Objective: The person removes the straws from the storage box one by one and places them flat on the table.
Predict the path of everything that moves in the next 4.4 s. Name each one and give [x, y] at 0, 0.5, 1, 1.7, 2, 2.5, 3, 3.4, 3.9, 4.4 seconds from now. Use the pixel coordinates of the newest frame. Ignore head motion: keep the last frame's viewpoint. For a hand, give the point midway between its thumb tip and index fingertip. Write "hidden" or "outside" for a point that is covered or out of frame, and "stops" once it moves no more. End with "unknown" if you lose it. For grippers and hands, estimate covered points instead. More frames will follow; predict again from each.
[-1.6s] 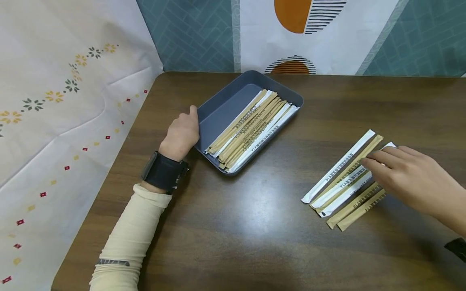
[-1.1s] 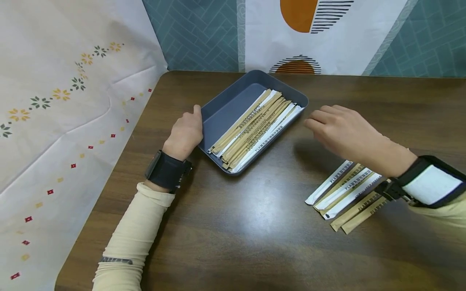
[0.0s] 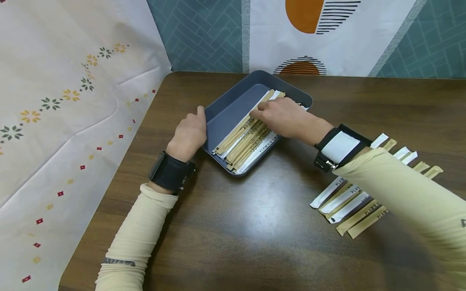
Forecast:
brown paper-wrapped straw: hidden [250, 129] [332, 133] [411, 209] [398, 209] stops
white paper-wrapped straw: hidden hidden hidden hidden hidden hidden [243, 124] [253, 116] [402, 174] [421, 218]
right hand: [256, 117] [259, 117] [337, 127] [419, 201] [376, 139] [258, 114] [251, 119] [265, 116] [415, 168] [434, 209]

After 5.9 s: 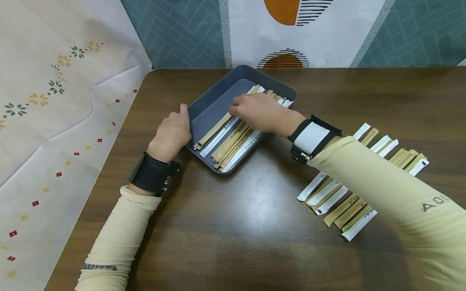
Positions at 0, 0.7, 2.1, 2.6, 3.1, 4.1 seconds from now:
white paper-wrapped straw: [229, 124] [229, 124] [354, 156] [378, 188] [351, 200] [351, 200]
right hand: [234, 115] [232, 115] [367, 147] [385, 184] [374, 173] [279, 121]

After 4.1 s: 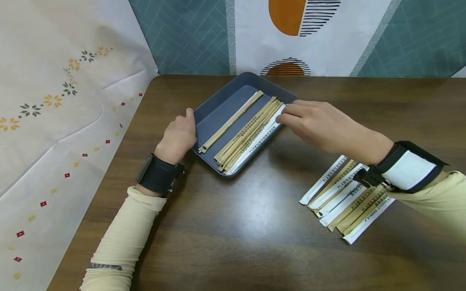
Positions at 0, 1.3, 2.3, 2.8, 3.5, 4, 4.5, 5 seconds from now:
brown paper-wrapped straw: [232, 121] [230, 123] [250, 123] [299, 131] [370, 178] [342, 207] stops
right hand: [283, 126] [238, 113] [256, 114] [308, 123] [378, 176] [356, 160] [285, 120] [243, 118]

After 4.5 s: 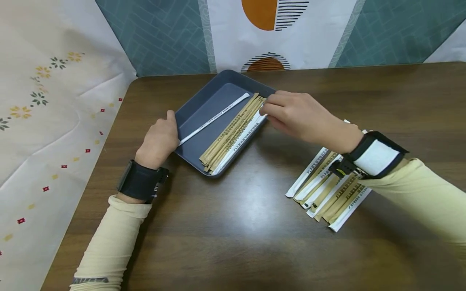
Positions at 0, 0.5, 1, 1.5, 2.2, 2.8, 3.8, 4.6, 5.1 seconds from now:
white paper-wrapped straw: [214, 119] [214, 119] [211, 125] [214, 129] [223, 114] [327, 135] [352, 173] [339, 191] [339, 191]
right hand: [264, 116] [224, 117] [210, 124] [211, 126] [224, 114] [334, 138] [351, 169] [255, 124] [239, 133]

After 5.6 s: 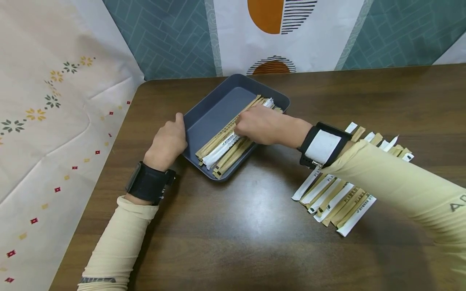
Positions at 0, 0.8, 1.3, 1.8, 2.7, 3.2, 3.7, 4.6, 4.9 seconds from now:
brown paper-wrapped straw: hidden [245, 134] [264, 135] [329, 152] [355, 178] [335, 189] stops
right hand: [245, 133] [244, 131] [270, 131] [329, 153] [353, 180] [328, 157] [284, 135] [235, 125] [239, 125]

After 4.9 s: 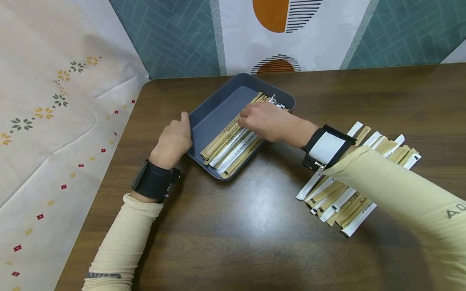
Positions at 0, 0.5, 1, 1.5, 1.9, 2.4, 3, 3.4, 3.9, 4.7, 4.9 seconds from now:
white paper-wrapped straw: [245, 133] [285, 127] [345, 159] [349, 168] [333, 188] stops
right hand: [243, 124] [289, 126] [345, 152] [362, 171] [358, 170] [322, 143] [252, 120] [248, 122] [246, 122] [252, 119] [265, 114]

